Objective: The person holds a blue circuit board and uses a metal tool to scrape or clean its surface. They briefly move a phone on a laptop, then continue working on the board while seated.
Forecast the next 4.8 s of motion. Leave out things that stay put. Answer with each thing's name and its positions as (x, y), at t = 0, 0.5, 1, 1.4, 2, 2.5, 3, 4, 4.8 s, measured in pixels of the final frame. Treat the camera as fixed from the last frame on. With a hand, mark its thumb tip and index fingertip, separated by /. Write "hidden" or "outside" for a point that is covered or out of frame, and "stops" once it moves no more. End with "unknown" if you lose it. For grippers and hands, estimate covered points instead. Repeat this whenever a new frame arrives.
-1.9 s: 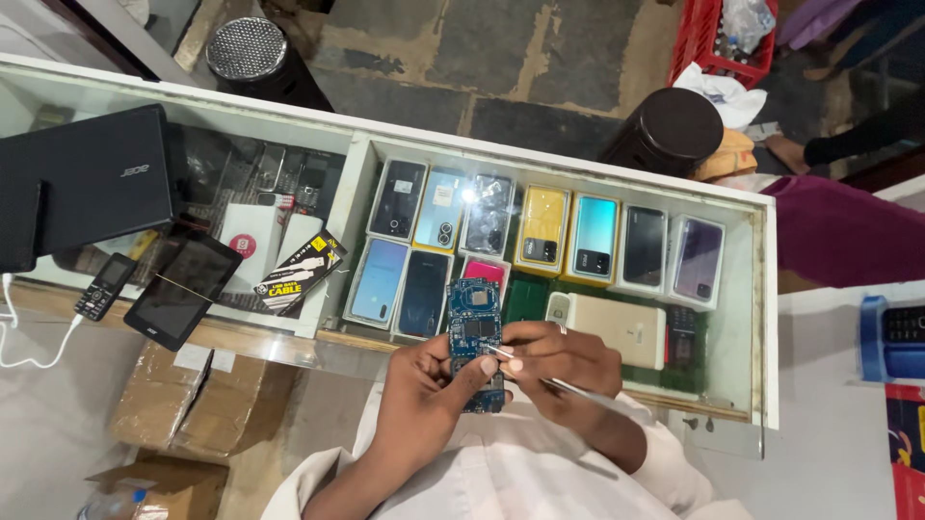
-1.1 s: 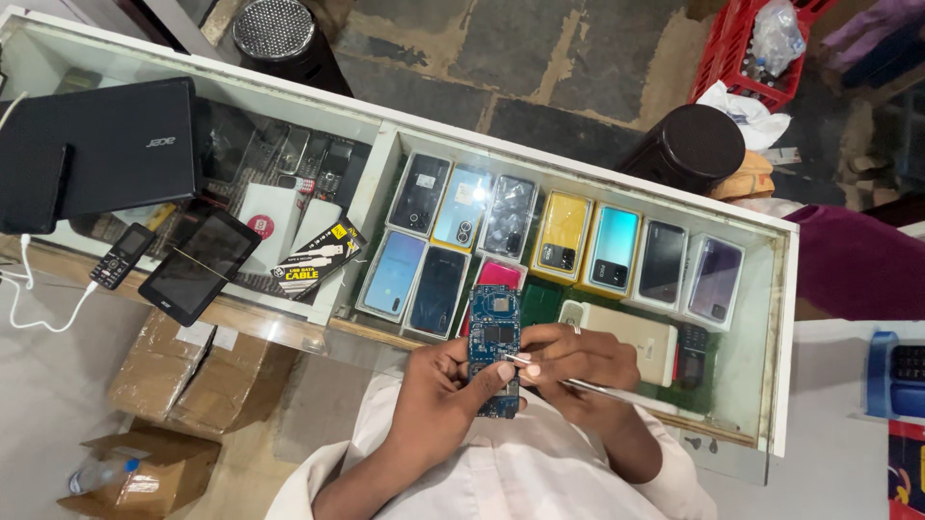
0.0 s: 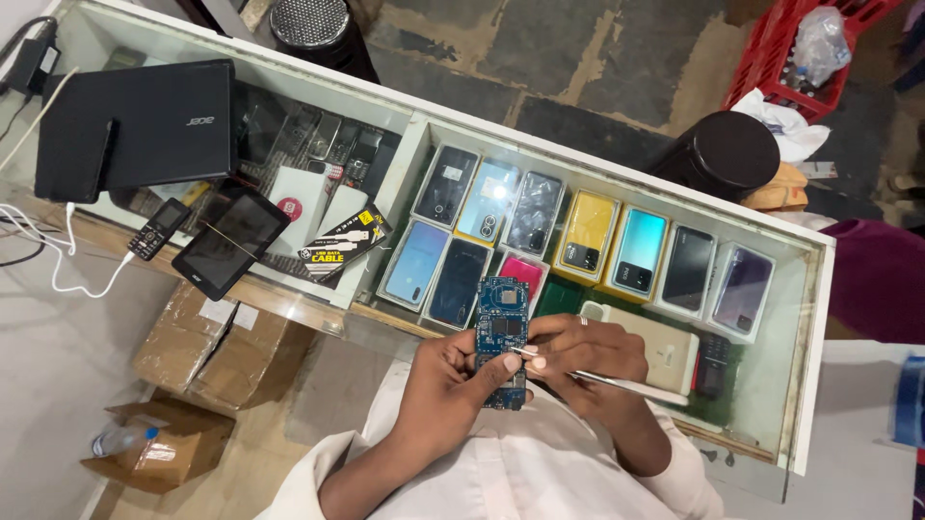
blue circuit board: (502, 341) (583, 351) (473, 388) (467, 358) (511, 306) (461, 362) (370, 374) (261, 289) (279, 273)
metal tweezers: (596, 378) (678, 398) (552, 431) (544, 396) (596, 339) (545, 389) (424, 417) (313, 312) (327, 294)
left hand: (514, 360)/(523, 353) (596, 372)/(601, 365) (481, 405)/(490, 400) (475, 375)/(485, 374) (522, 320)/(529, 319) (471, 374)/(481, 372) (375, 392)/(373, 402) (263, 305)/(275, 307) (280, 287)/(293, 287)
right hand: (527, 364)/(536, 356) (611, 374)/(625, 368) (496, 403)/(501, 401) (486, 377)/(490, 375) (534, 320)/(542, 316) (483, 380)/(490, 377) (383, 391)/(387, 397) (279, 302)/(280, 301) (292, 286)/(290, 283)

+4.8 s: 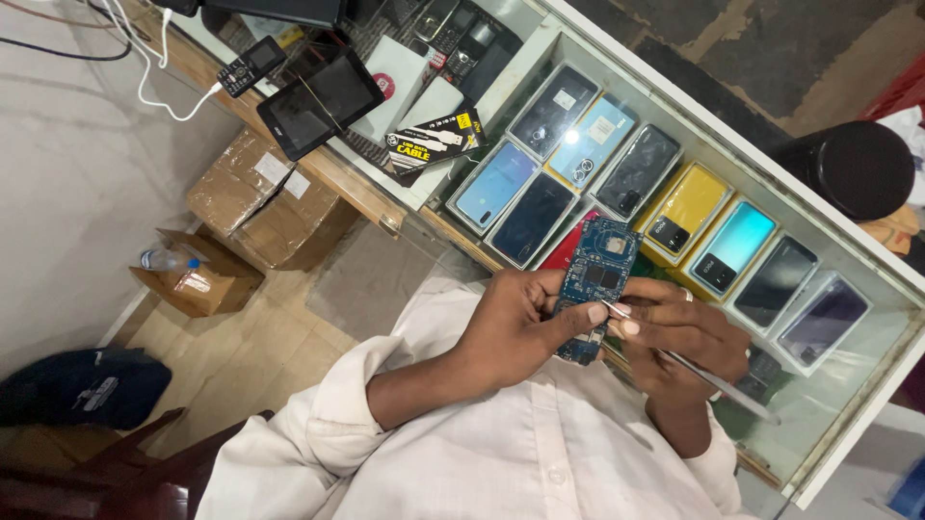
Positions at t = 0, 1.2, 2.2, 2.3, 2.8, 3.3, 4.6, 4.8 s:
blue circuit board: (596, 287) (839, 208) (735, 222) (731, 225) (814, 199) (800, 186) (365, 2) outside
metal tweezers: (689, 364) outside (851, 242) (828, 233) (893, 220) (899, 189) outside outside
black smartphone with charging cable: (176, 6) (176, 6) (176, 6) (176, 6) (176, 6) (176, 6) outside outside
left hand: (599, 312)/(606, 313) (851, 230)/(830, 244) (728, 182)/(771, 235) (720, 195)/(752, 244) (799, 186)/(810, 212) (785, 127)/(816, 105) outside outside
right hand: (609, 313)/(626, 319) (859, 274)/outside (790, 259)/(762, 257) (769, 249)/(745, 257) (822, 231)/(812, 239) (826, 210)/(820, 217) (367, 12)/(378, 40) outside/(358, 18)

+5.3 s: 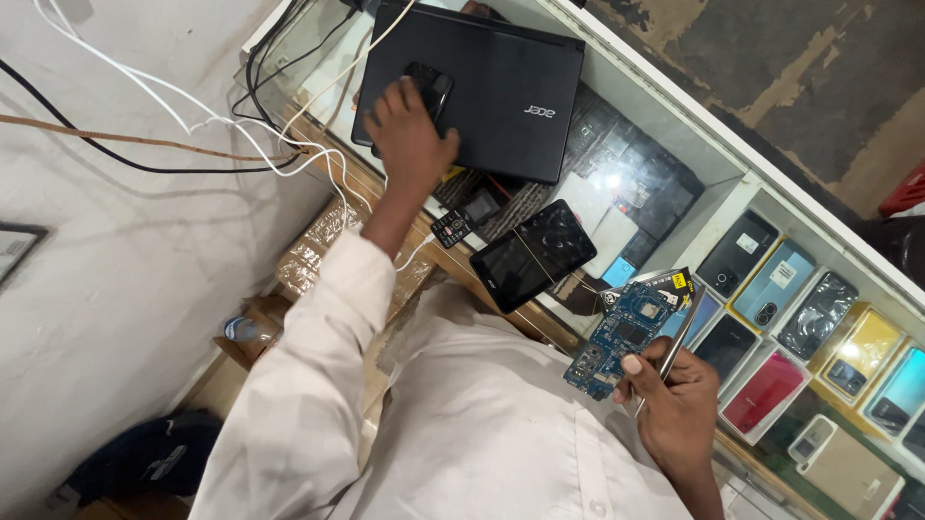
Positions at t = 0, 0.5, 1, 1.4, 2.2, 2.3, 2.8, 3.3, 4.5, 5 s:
blue circuit board: (622, 339) (614, 341) (616, 334) (638, 364) outside outside outside outside outside outside
metal tweezers: (671, 351) (668, 350) (666, 349) (690, 378) (922, 515) outside outside outside outside outside
black smartphone with charging cable: (416, 104) (401, 124) (401, 124) (401, 124) (401, 124) (401, 124) hidden hidden hidden hidden
left hand: (456, 130)/(405, 75) (566, 277)/(567, 275) (586, 296)/(604, 309) (632, 382)/(623, 382) outside outside outside outside outside outside
right hand: (630, 358)/(632, 370) (626, 357)/(629, 369) (625, 354)/(625, 367) (648, 383)/(646, 387) (852, 515)/(859, 485) outside/(870, 496) outside outside outside outside

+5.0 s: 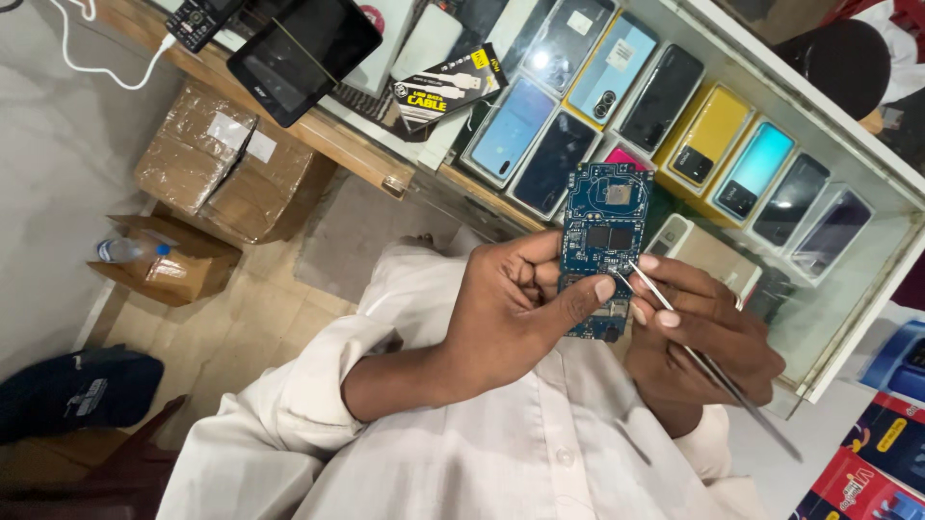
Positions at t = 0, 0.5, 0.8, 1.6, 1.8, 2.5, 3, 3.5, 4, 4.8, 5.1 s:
blue circuit board: (601, 248) (663, 250) (678, 256) (690, 298) (692, 298) (679, 289) (668, 282) (661, 272) (653, 259) (637, 240) (635, 236)
metal tweezers: (708, 364) (769, 362) (786, 363) (792, 404) (796, 412) (778, 402) (774, 394) (771, 379) (759, 368) (744, 342) (730, 346)
left hand: (602, 287)/(615, 265) (668, 284)/(677, 269) (685, 289)/(690, 277) (704, 330)/(706, 298) (704, 333)/(707, 304) (694, 320)/(695, 285) (685, 314)/(690, 279) (681, 303)/(681, 274) (671, 291)/(673, 259) (655, 268)/(655, 244) (655, 266)/(656, 241)
right hand: (643, 282)/(676, 303) (696, 290)/(729, 310) (706, 289)/(747, 307) (719, 327)/(767, 358) (728, 328)/(775, 356) (708, 316)/(760, 350) (702, 311)/(750, 340) (697, 302)/(741, 330) (688, 290)/(728, 317) (675, 267)/(711, 294) (672, 268)/(701, 295)

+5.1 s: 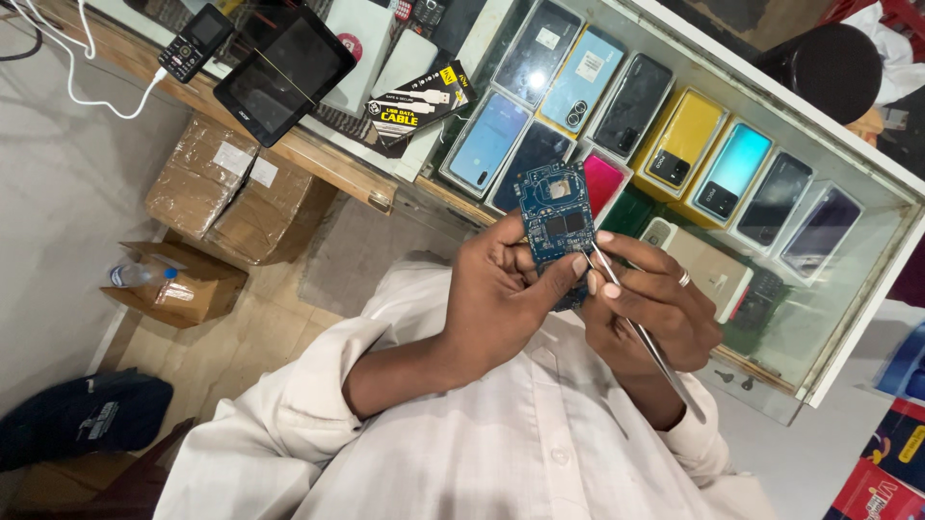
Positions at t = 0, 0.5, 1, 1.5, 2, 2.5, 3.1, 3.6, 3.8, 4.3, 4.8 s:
blue circuit board: (558, 234) (559, 240) (560, 250) (560, 262) (538, 265) (547, 257) (697, 309) (727, 247) (709, 236) (666, 216) (580, 200)
metal tweezers: (646, 334) (653, 337) (660, 343) (657, 359) (635, 367) (667, 359) (682, 261) hidden hidden hidden hidden
left hand: (577, 261)/(577, 238) (579, 267)/(579, 246) (577, 279)/(578, 258) (576, 291)/(578, 270) (558, 295)/(558, 272) (558, 284)/(561, 265) (694, 380)/(712, 307) (710, 272)/(735, 196) (688, 261)/(713, 200) (652, 242)/(667, 198) (565, 245)/(588, 181)
right hand: (595, 263)/(615, 285) (593, 269)/(615, 292) (593, 280)/(620, 302) (590, 293)/(618, 315) (576, 298)/(600, 316) (605, 305)/(634, 315) (652, 279)/(665, 254) (716, 308)/(737, 288) (695, 302)/(715, 279) (667, 270)/(682, 242) (596, 234)/(616, 207)

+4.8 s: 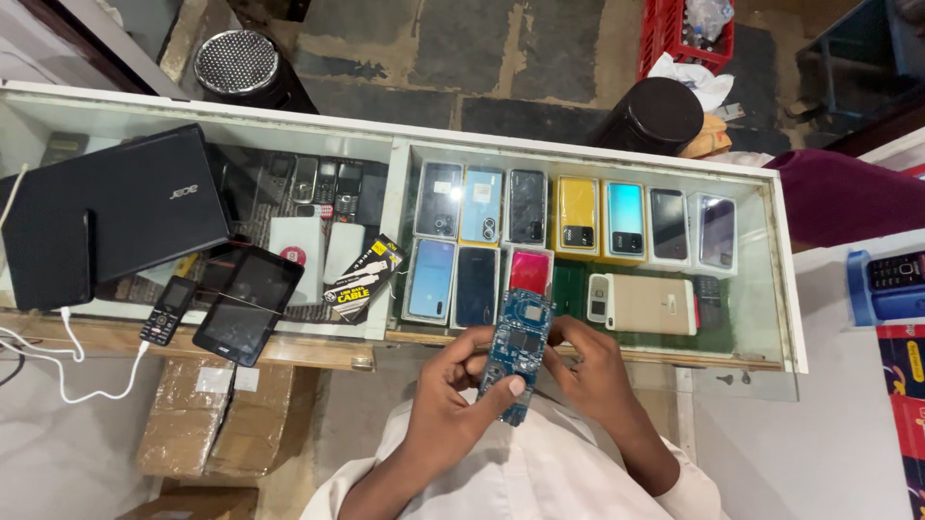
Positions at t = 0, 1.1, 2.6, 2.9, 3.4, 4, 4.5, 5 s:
blue circuit board: (516, 354) outside outside outside outside outside outside outside
left hand: (520, 383)/(516, 341) outside outside outside outside outside outside outside
right hand: (542, 350)/(545, 330) outside outside outside outside outside outside outside

